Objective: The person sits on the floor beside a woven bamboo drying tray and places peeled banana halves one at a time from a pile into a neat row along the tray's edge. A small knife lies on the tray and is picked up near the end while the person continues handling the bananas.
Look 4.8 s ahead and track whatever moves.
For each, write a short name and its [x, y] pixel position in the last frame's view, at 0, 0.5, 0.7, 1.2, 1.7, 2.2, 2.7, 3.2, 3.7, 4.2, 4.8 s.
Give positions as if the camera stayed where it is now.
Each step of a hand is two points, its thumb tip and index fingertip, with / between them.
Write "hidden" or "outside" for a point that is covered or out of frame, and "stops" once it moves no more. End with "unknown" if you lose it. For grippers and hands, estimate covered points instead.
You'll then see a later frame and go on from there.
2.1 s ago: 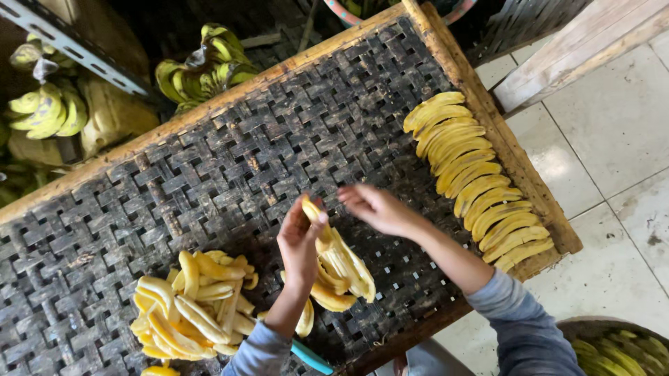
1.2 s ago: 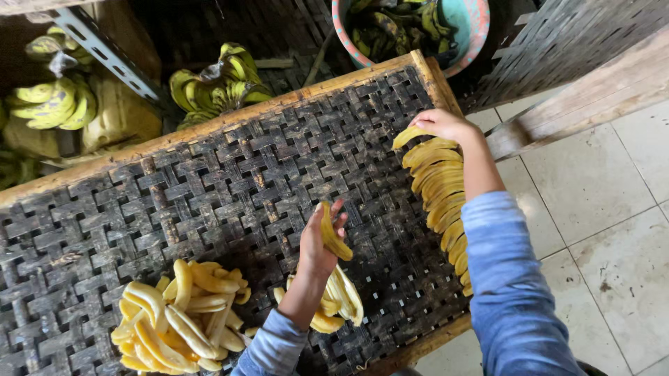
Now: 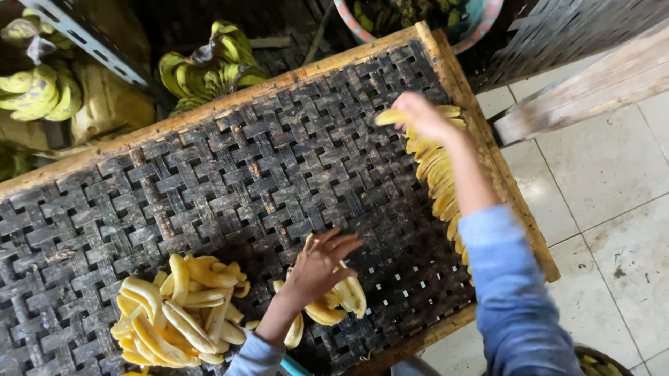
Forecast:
peeled banana slice: [395, 116] [410, 112] [422, 104] stops
peeled banana slice: hidden hidden hidden hidden hidden [322, 287] [340, 188] [410, 89] [402, 89] stops
left hand: [360, 275]/[361, 240] [332, 261]/[338, 238] [308, 236]/[307, 206] [303, 191]/[283, 161] [300, 189]/[283, 161] [300, 188]/[285, 161] [296, 188]/[282, 163] stops
right hand: [398, 106]/[395, 115] [408, 100]/[402, 93] [376, 155]/[374, 153] [320, 267]/[323, 238] [307, 284]/[301, 249] [308, 287]/[297, 268] [351, 181]/[346, 173] [423, 72]/[417, 67] [336, 180]/[334, 180] [304, 306]/[284, 267] [300, 288]/[301, 265]

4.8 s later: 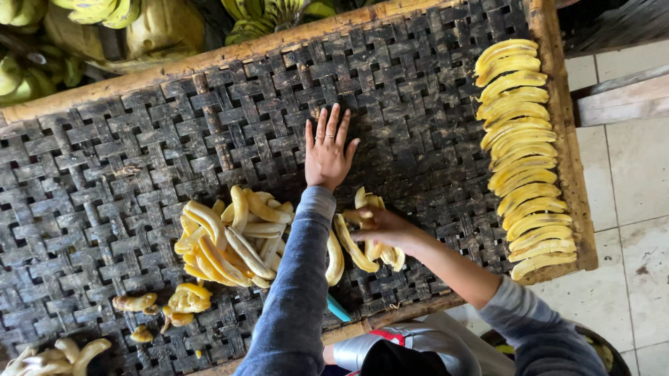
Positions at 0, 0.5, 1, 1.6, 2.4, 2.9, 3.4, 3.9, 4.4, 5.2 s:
peeled banana slice: [370, 214] [539, 72] [505, 22] [477, 50] [496, 34] stops
peeled banana slice: [352, 249] [352, 249] [352, 249] [352, 249] [357, 255] [374, 189] [481, 22] [489, 28] [490, 22] [490, 22]
pale peeled banana slice: [336, 259] [336, 259] [336, 259] [336, 259] [336, 259] [336, 259] [336, 259] [336, 259] [336, 259] [404, 134]
right hand: [351, 238]/[351, 216] [536, 45]/[532, 38] [497, 27]/[486, 21] [470, 47]/[461, 44] [339, 228]/[336, 208] [386, 185]/[383, 182] [499, 2]/outside [526, 5]/outside [342, 218]/[341, 208] [418, 124]/[416, 119]

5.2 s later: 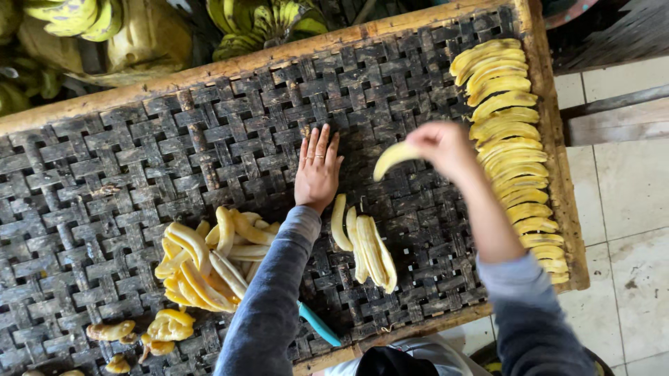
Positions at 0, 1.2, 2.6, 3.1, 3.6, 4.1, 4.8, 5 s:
pale peeled banana slice: [396, 155] [490, 30] stops
pale peeled banana slice: [338, 222] [338, 222] [336, 226] [445, 71] [484, 19] stops
right hand: [410, 145]/[408, 140] [360, 187]/[353, 190] [349, 217]/[342, 201] [458, 76]/[455, 62] [427, 39]/[431, 31] [448, 30]/[486, 8] [456, 58]/[492, 35] [458, 53]/[495, 28]

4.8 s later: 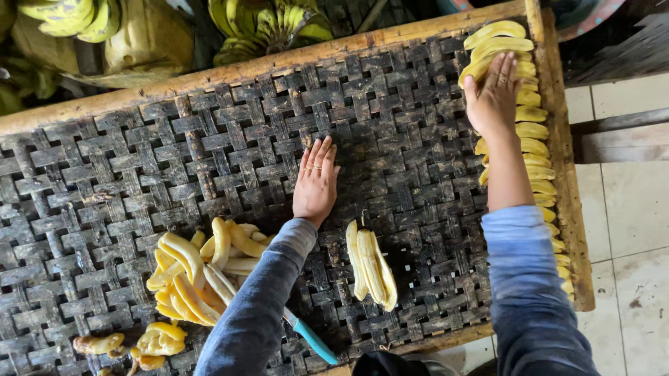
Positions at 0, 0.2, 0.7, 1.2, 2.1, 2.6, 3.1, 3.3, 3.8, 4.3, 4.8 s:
bunch of pale banana slices: [371, 265] [371, 265] [371, 265] [371, 265] [371, 265] [381, 275] [365, 240] [367, 248] [367, 256] [368, 256] [387, 242]
left hand: [338, 164]/[333, 141] [339, 164]/[334, 141] [339, 166]/[334, 143] [350, 172]/[337, 146] outside/[479, 364] outside outside outside outside outside outside
right hand: [466, 72]/[504, 48] [468, 66]/[507, 41] [423, 110]/[459, 72] [503, 344]/[528, 314] [585, 337]/[588, 322] [387, 375]/[405, 356] [348, 334]/[377, 313] [328, 333]/[362, 312] [299, 337]/[341, 316] [318, 366]/[351, 341] [335, 371]/[358, 345]

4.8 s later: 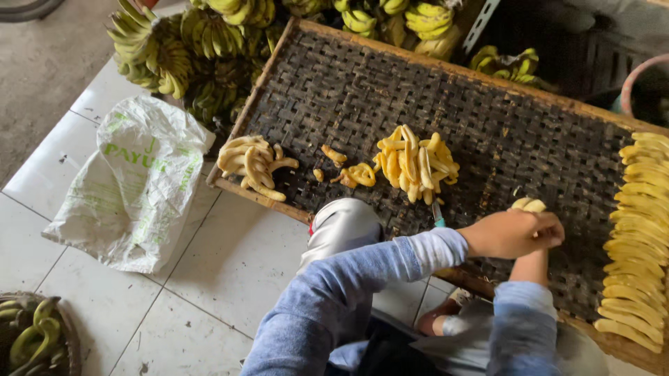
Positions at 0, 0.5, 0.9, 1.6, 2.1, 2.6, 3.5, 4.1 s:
bunch of pale banana slices: [528, 208] [411, 150] [272, 134] [269, 129] stops
peeled banana slice: hidden hidden hidden hidden hidden [479, 186] [570, 302] [570, 302]
left hand: [555, 242]/[558, 234] [450, 158]/[459, 148] [339, 66]/[344, 57] [380, 62]/[384, 60] [464, 98]/[467, 82] [513, 95]/[520, 92] [600, 166]/[605, 161] [614, 223]/[620, 209]
right hand: [499, 213]/[520, 208] [372, 135]/[376, 130] [226, 116]/[232, 107] [417, 128]/[418, 126] [404, 117]/[412, 108] [474, 161]/[471, 160] [636, 306]/[652, 318] [425, 148]/[443, 135]

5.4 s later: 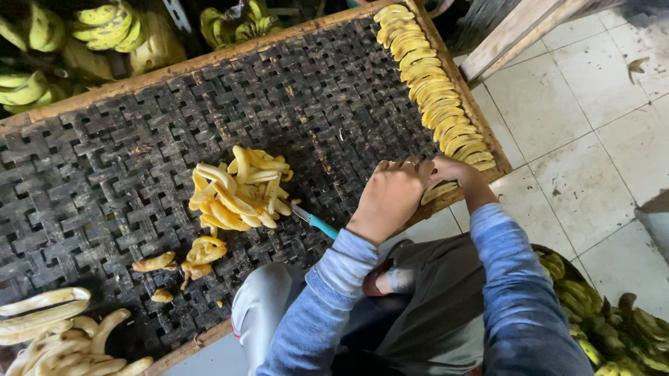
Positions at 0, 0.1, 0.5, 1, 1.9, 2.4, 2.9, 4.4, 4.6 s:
peeled banana slice: hidden hidden hidden [198, 179] [383, 173] [434, 171] stops
peeled banana slice: hidden hidden hidden hidden [215, 197] [233, 187] [328, 171] [441, 156] [441, 156]
peeled banana slice: hidden hidden hidden hidden hidden hidden hidden [264, 141] [332, 153]
left hand: [418, 186]/[422, 169] [417, 183]/[422, 168] [405, 182]/[408, 169] [389, 161]/[378, 147] [234, 188]/[202, 190] [231, 184]/[211, 179] [314, 161]/[318, 150] [278, 141]/[273, 143] [321, 143]/[330, 141]
right hand: [414, 186]/[412, 179] [414, 185]/[413, 177] [347, 176]/[348, 169] [212, 165]/[210, 145] [382, 172]/[378, 169] [426, 171]/[420, 166] [367, 157]/[361, 155] [422, 145]/[418, 142] [375, 152]/[371, 141]

